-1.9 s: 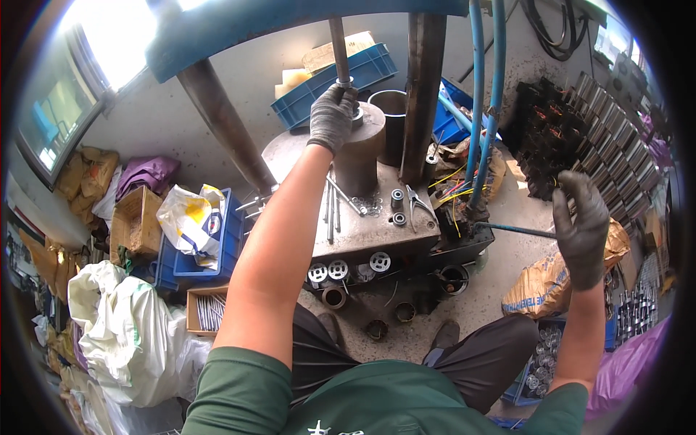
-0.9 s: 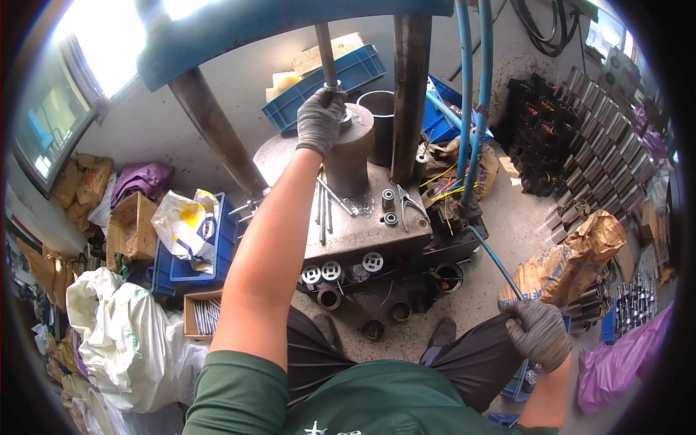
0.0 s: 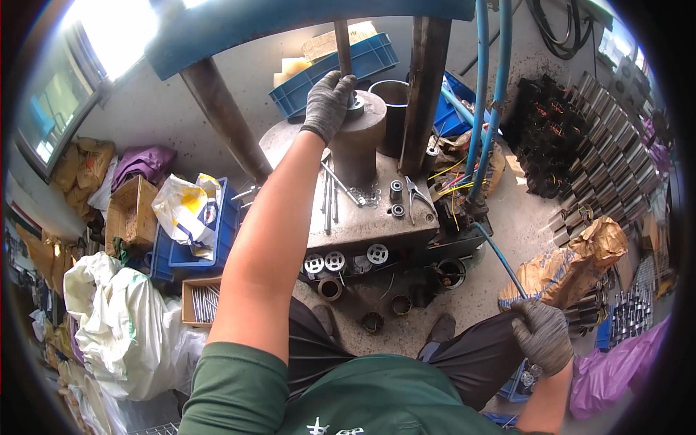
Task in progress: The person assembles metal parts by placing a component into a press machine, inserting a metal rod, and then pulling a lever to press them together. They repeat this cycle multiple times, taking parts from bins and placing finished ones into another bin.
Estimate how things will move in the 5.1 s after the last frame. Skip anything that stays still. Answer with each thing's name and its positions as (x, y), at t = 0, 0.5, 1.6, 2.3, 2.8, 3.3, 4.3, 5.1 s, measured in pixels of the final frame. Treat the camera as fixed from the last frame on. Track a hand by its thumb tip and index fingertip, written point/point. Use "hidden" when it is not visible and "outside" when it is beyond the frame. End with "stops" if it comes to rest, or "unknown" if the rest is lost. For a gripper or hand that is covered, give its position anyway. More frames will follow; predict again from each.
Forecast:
blue press lever with ball knob: (503, 263) (504, 264) (526, 225) (527, 213) (524, 262) stops
steel pressing tube: (343, 48) (345, 49) (343, 50) (362, 104) (348, 218) stops
steel shaft with bearing: hidden hidden hidden hidden (369, 274) (360, 284) (261, 215) (270, 215)
perforated metal rotor: (355, 105) (355, 105) (355, 105) (367, 216) (371, 278) (364, 291) (269, 217) (282, 212)
left hand: (353, 77)/(354, 81) (354, 79)/(354, 83) (356, 78)/(357, 76) (371, 116)/(366, 98) (356, 238)/(372, 252) (359, 252)/(369, 265) (254, 213)/(258, 210) (321, 215)/(325, 215)
right hand: (515, 324)/(517, 310) (515, 328)/(514, 315) (570, 188)/(571, 173) (554, 163)/(559, 154) (453, 292)/(461, 269) (412, 271)/(412, 259) (409, 214)/(407, 201) (400, 198)/(400, 187)

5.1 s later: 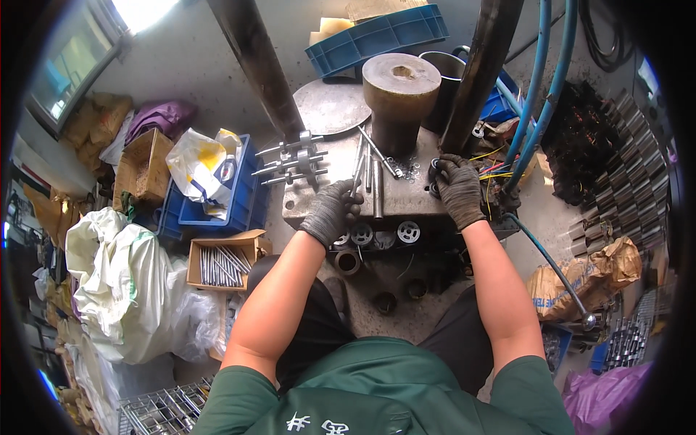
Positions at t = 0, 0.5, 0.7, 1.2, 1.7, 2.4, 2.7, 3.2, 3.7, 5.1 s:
thin steel shaft: (358, 177) (419, 212) (427, 215) (435, 222) (438, 223) (484, 191) (496, 203) (523, 209) (503, 217) (387, 253)
perforated metal rotor: (408, 232) hidden hidden hidden hidden (406, 231) (415, 283) (417, 194) (404, 67) (408, 69)
small ball bearing: (437, 165) (434, 166) (438, 181) (446, 197) (452, 202) (487, 184) (496, 195) (512, 198) (492, 204) (385, 239)
left hand: (352, 182)/(355, 184) (421, 239)/(426, 229) (429, 248)/(431, 238) (429, 251)/(435, 239) (430, 249)/(434, 234) (410, 229)/(408, 231) (412, 284)/(417, 273) (405, 111)/(404, 70) (410, 101)/(400, 56) (403, 255)/(406, 256)
right hand: (436, 176)/(437, 164) (443, 179)/(439, 166) (447, 187)/(442, 173) (455, 186)/(440, 185) (459, 193)/(445, 188) (473, 185)/(468, 178) (481, 195)/(474, 185) (484, 197)/(476, 195) (467, 205)/(461, 192) (470, 264)/(470, 246)

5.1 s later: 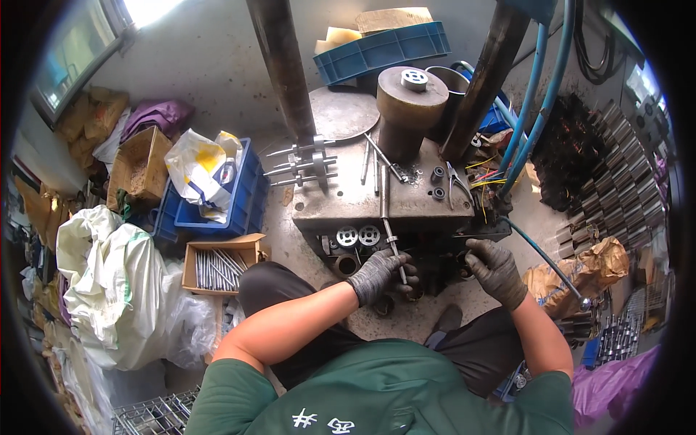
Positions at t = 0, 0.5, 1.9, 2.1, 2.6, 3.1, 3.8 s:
blue press lever with ball knob: (549, 260) (547, 255) (557, 233) (543, 255) (526, 264) (526, 264) (543, 249)
steel pressing tube: (385, 194) (388, 190) (399, 5) (401, 6) (410, 7) (416, 10) (420, 14)
thin steel shaft: (396, 252) (404, 238) (403, 54) (405, 56) (410, 57) stops
small ball bearing: (391, 239) (399, 218) (404, 40) (405, 42) (411, 42) (415, 44) (416, 47)
left hand: (405, 256)/(407, 257) (409, 237)/(410, 235) (406, 49)/(405, 40) (410, 53)/(406, 42) (416, 58)/(411, 56) stops
right hand: (470, 261)/(470, 244) (567, 276)/(570, 262) (582, 211)/(592, 194) (553, 279)/(563, 258) (523, 325)/(531, 322) (527, 322)/(534, 319) (575, 264)/(577, 248)

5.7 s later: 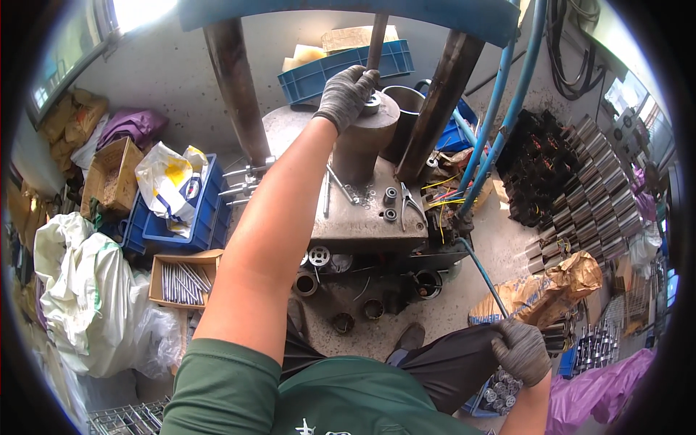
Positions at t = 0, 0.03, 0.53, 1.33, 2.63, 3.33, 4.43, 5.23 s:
blue press lever with ball knob: (486, 279) (486, 280) (488, 282) (501, 271) (505, 276) stops
steel pressing tube: (377, 41) (378, 41) (379, 45) (376, 45) (342, 216) stops
thin steel shaft: hidden hidden hidden hidden (354, 277) (327, 255) (260, 214) (259, 219)
perforated metal rotor: (370, 104) (370, 104) (370, 104) (370, 104) (355, 279) (336, 259) (275, 214) (275, 217)
small ball bearing: hidden hidden hidden hidden (350, 253) hidden hidden (253, 221)
small ball bearing: hidden hidden hidden hidden hidden hidden (390, 191) (408, 186)
left hand: (379, 74)/(375, 81) (378, 74)/(375, 82) (378, 76)/(375, 86) (380, 77)/(379, 78) (351, 241)/(359, 254) (328, 248)/(330, 246) (284, 207)/(262, 207) (326, 226)/(326, 207)
right hand: (493, 341)/(496, 331) (491, 344)/(493, 334) (494, 345)/(493, 332) (536, 290)/(540, 275) (457, 288)/(465, 270) (406, 228)/(407, 221) (386, 200)/(390, 189) (408, 189)/(408, 183)

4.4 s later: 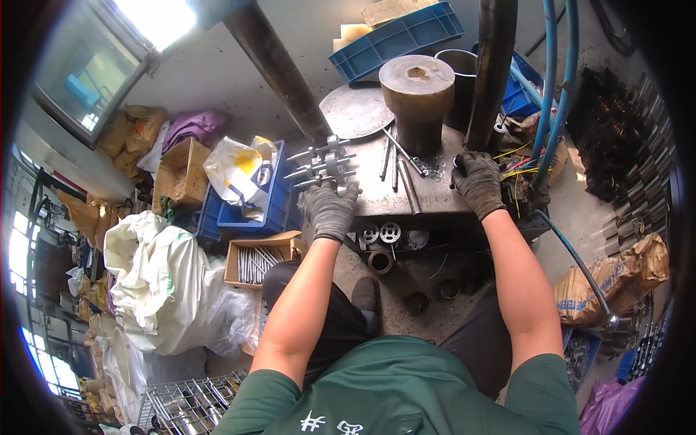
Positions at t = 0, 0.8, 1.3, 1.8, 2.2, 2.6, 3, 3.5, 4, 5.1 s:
thin steel shaft: (395, 167) (395, 167) (393, 186) (428, 219) (449, 230) (448, 231) (447, 239) (426, 244) hidden hidden
perforated metal rotor: (389, 233) (389, 233) (389, 233) (389, 233) (389, 233) (389, 233) (389, 233) (389, 233) (389, 233) (413, 249)
small ball bearing: (459, 162) (476, 155) (472, 191) (466, 199) (462, 197) (460, 208) (460, 215) (437, 232) hidden hidden
left hand: (352, 185)/(330, 187) (394, 202)/(393, 182) (393, 212)/(384, 204) (429, 239)/(435, 232) (445, 262)/(452, 254) (446, 263)/(452, 253) (445, 263)/(448, 249) (428, 260)/(433, 250) (386, 227)/(390, 229) (386, 224)/(391, 230)
right hand: (456, 171)/(459, 159) (476, 158)/(476, 151) (481, 191)/(473, 184) (477, 202)/(468, 189) (468, 206)/(462, 190) (468, 201)/(459, 192) (454, 210)/(444, 208) (425, 240)/(419, 234) (406, 229)/(404, 225) (410, 262)/(420, 230)

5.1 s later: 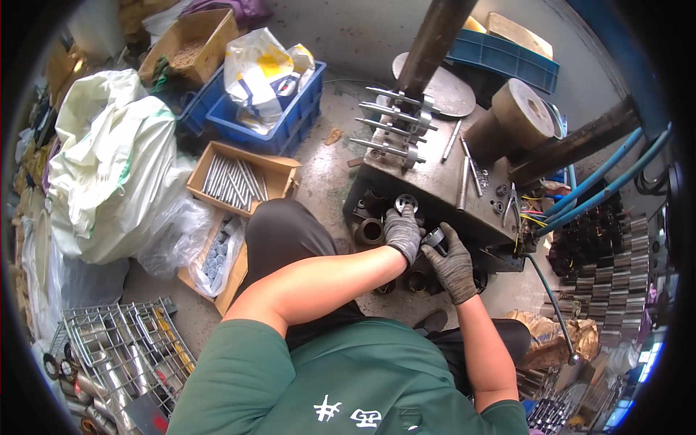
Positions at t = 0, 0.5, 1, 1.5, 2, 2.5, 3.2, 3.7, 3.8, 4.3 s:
blue press lever with ball knob: (554, 304) (554, 304) (554, 304) (554, 304) (554, 304) (569, 303) (584, 273) (579, 286) (576, 293) (543, 300)
steel pressing tube: (463, 183) (463, 183) (461, 186) (459, 184) (451, 180) (460, 139) outside (519, 17) (525, 19) (527, 24)
thin steel shaft: hidden hidden (452, 253) (450, 249) (445, 230) (455, 184) (514, 66) (517, 72) (518, 74) (529, 72)
perforated metal rotor: (434, 238) (491, 228) (548, 117) (535, 103) stops
small ball bearing: hidden hidden (455, 248) (452, 238) (448, 209) (460, 176) (511, 47) (529, 55) (531, 56) (534, 62)
left hand: (408, 201)/(405, 208) (470, 265)/(471, 255) (459, 268)/(458, 260) (452, 260)/(452, 254) (452, 229)/(448, 225) (460, 192)/(466, 176) (518, 58)/(517, 43) (525, 68)/(531, 60) (525, 68)/(531, 61) (534, 78)/(530, 79)
right hand: (425, 248)/(443, 224) (481, 236)/(492, 222) (537, 124)/(556, 107) (536, 109)/(546, 95) (564, 309)/(572, 291) (593, 317)/(603, 311) (625, 236)/(632, 234) (613, 274)/(622, 265) (600, 295)/(614, 284) (533, 346)/(541, 332)

